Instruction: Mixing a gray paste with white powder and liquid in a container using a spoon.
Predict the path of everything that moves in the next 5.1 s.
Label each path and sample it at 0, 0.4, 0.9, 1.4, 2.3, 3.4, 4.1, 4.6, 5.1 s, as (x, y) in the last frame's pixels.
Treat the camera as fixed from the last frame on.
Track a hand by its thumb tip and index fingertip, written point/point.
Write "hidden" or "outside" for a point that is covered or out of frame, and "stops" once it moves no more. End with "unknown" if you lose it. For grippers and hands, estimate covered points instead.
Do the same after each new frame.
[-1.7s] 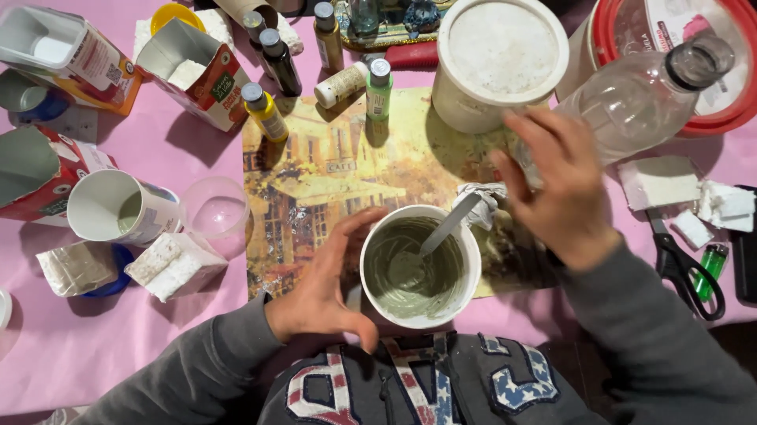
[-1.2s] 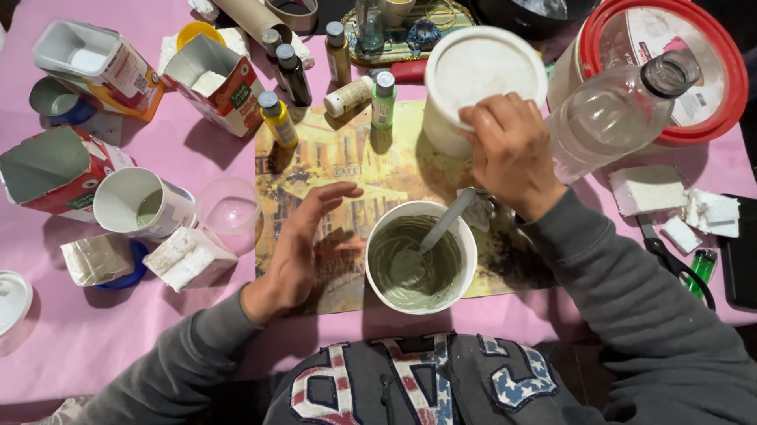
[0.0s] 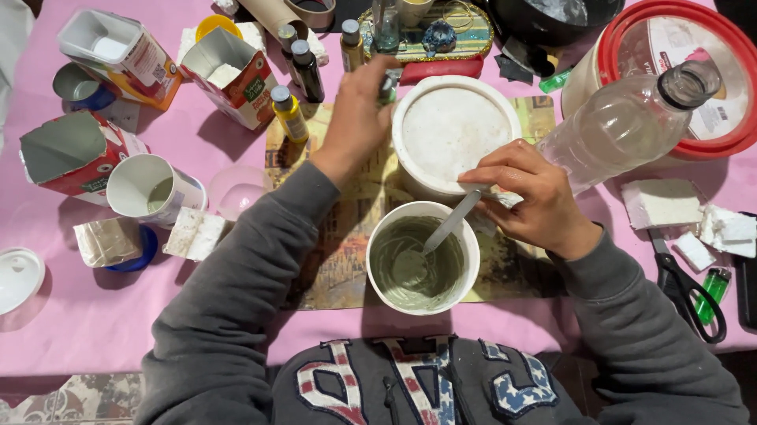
round white plastic lid: (455, 133) (455, 133) (459, 130) (459, 131) (462, 131) (451, 133) (454, 133) (455, 128) (477, 85)
light green paint bottle: (388, 85) (365, 91) (334, 99) stops
left hand: (403, 101)/(394, 65) (327, 101)/(332, 71) (427, 200)/(422, 110) (431, 198)/(414, 114) (432, 199)/(419, 118) (447, 202)/(419, 101) (447, 205)/(418, 103) (446, 205)/(418, 107) (442, 207)/(412, 101)
right hand: (475, 202)/(465, 176) (473, 201)/(465, 176) (478, 191)/(460, 174) (462, 190)/(465, 175) (463, 191)/(466, 178) (437, 75)/(454, 71) (457, 84)/(489, 78) (470, 70)/(496, 67) (555, 36)/(549, 33)

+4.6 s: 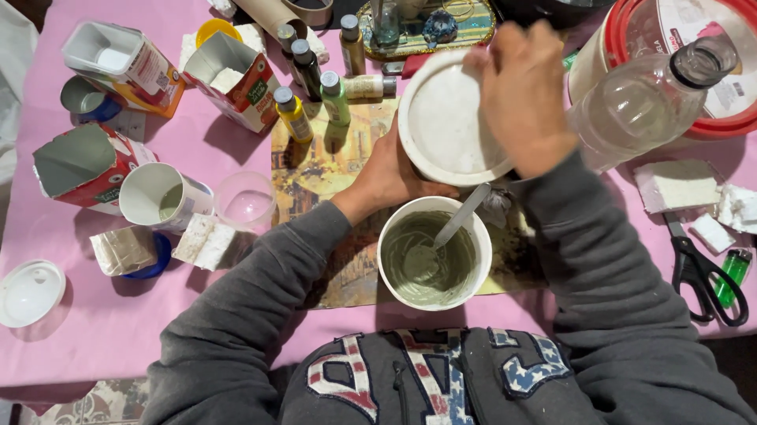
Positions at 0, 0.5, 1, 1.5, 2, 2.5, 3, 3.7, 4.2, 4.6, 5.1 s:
plastic tub of gray powder: (459, 132) (461, 147) (464, 119) (458, 113) (464, 125) (465, 129) (463, 131) (471, 131) (467, 133) (461, 127) (462, 125)
round white plastic lid: (459, 117) (482, 73) (481, 15) (465, 28) (443, 45) stops
metal spoon: (457, 221) (457, 221) (457, 221) (457, 221) (457, 221) (466, 246) (602, 132) (492, 175) (483, 187) (493, 180) (510, 172)
left hand: (453, 195)/(421, 98) (449, 197)/(415, 92) (412, 161)/(374, 90) (436, 176)/(411, 99) (441, 189)/(416, 105) (440, 199)/(416, 102) (451, 199)/(417, 102) (449, 206)/(428, 108) (450, 206)/(424, 107) (457, 199)/(413, 106) (456, 196)/(414, 106)
right hand: (473, 56)/(500, 52) (559, 17)/(553, 14) (537, 5)/(534, 3) outside (452, 189)/(471, 171) (497, 255)/(495, 246) (729, 146)/(686, 159) (546, 218)/(540, 201) (526, 216)/(521, 204) (542, 190)/(526, 184) (566, 175)/(549, 173)

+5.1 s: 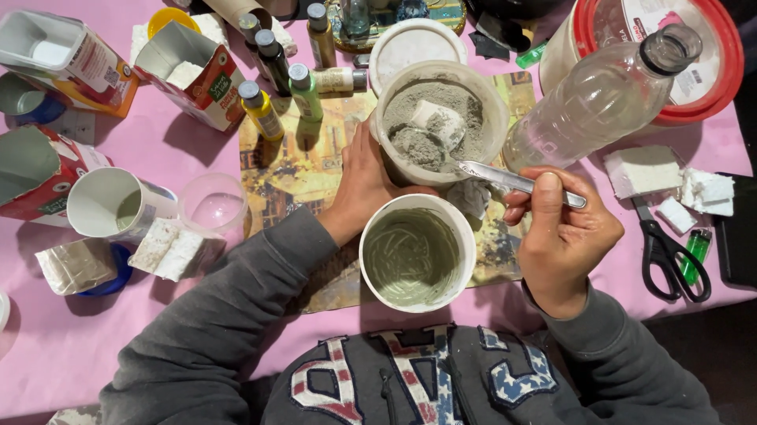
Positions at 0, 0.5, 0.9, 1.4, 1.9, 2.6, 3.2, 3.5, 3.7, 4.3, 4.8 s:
metal spoon: (491, 175) (521, 161) (550, 202) (453, 261) (454, 258) (517, 227) (514, 232) (512, 228) (507, 233) (510, 229) (554, 198)
small white scoop cup: (438, 123) (438, 123) (438, 123) (438, 123) (438, 123) (458, 117) (468, 112) (482, 110) (479, 108) (442, 99) (430, 92)
left hand: (437, 198)/(390, 107) (438, 198)/(390, 106) (387, 190)/(360, 102) (344, 114)/(344, 97) (373, 162)/(358, 119) (464, 133)/(415, 91) (454, 132)/(426, 103) (443, 124)/(449, 88) (442, 128)/(459, 75) (434, 132)/(408, 80) (426, 123)/(398, 81)
right hand: (546, 176)/(529, 173) (595, 165)/(571, 170) (656, 201)/(618, 211) (523, 287)/(510, 275) (525, 271)/(523, 257) (608, 211)/(577, 220) (595, 215)/(564, 221) (592, 213)/(562, 219) (592, 216)/(561, 220) (598, 206)/(568, 214) (656, 177)/(621, 191)

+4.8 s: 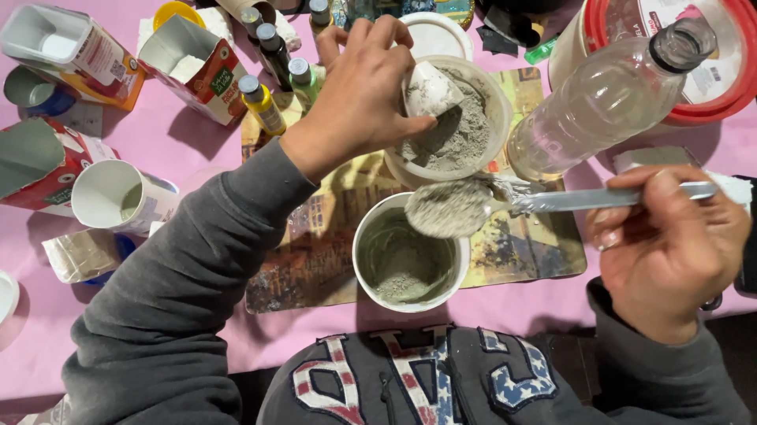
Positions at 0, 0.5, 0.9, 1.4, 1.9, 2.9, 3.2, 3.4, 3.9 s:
metal spoon: (558, 201) (584, 129) (521, 130) (520, 128) (517, 139) (527, 125) (535, 122) (546, 123) (559, 123)
left hand: (429, 123)/(400, 80) (424, 119)/(399, 78) (423, 118)/(395, 79) (430, 120)/(396, 92) (429, 124)/(396, 85) (328, 237)/(330, 206) (254, 293)/(293, 251) (252, 299)/(297, 251) (260, 297)/(309, 253)
right hand: (665, 180)/(628, 194) (709, 122)/(670, 142) (586, 117)/(575, 125) (571, 98)/(552, 115) (573, 112)/(552, 126) (602, 99)/(574, 117) (621, 88)/(591, 112) (634, 91)/(609, 114) (652, 100)/(627, 118)

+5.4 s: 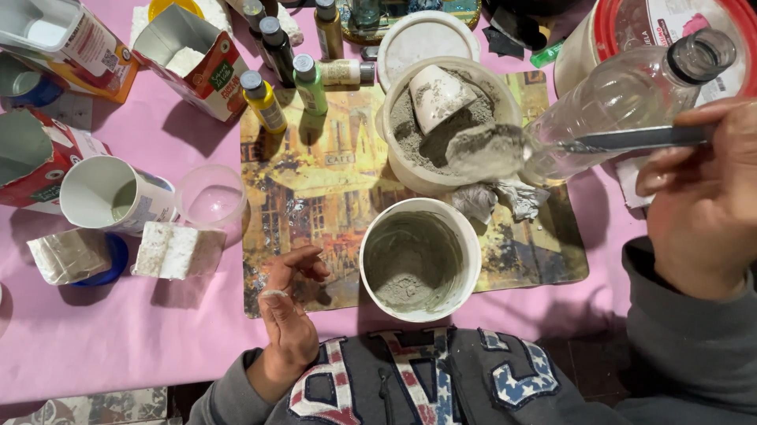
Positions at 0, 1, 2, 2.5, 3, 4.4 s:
metal spoon: (591, 143) (535, 139) (560, 132) (563, 132) (564, 133) (451, 260)
left hand: (267, 295)/(315, 251) (267, 294)/(316, 249) (268, 295)/(318, 250) (268, 295)/(318, 251) (267, 295)/(318, 250) (315, 287)/(324, 233)
right hand: (740, 128)/(685, 150) (590, 110)/(569, 129) (646, 114)/(621, 131) (653, 110)/(627, 130) (657, 108)/(630, 132) (504, 282)/(492, 269)

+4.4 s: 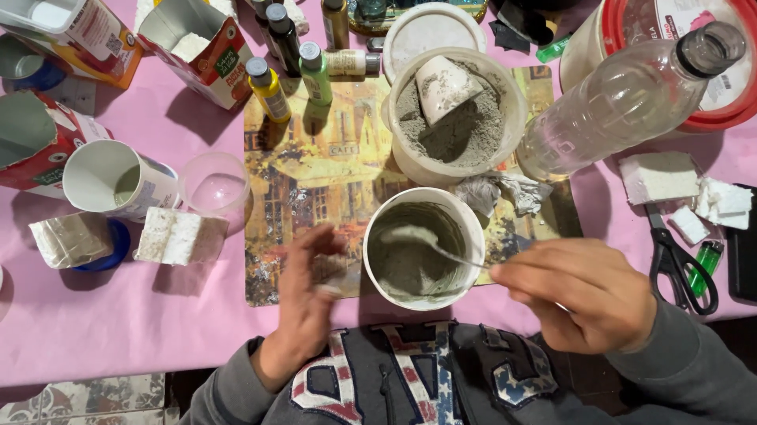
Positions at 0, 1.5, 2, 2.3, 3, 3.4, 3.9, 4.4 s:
metal spoon: (455, 256) (428, 177) (424, 167) (423, 165) (454, 240) (447, 235) stops
left hand: (319, 280)/(327, 226) (348, 257)/(392, 185) (349, 257)/(390, 186) (348, 257)/(391, 187) (353, 197)/(343, 162) (370, 135)/(365, 109) (407, 157)/(361, 81) (419, 134)/(366, 29)
right hand: (511, 279)/(500, 266) (424, 122)/(431, 139) (416, 109)/(432, 128) (411, 110)/(431, 126) (542, 257)/(489, 201) (542, 148)/(532, 114) (538, 149)/(520, 126) (534, 150)/(512, 131)

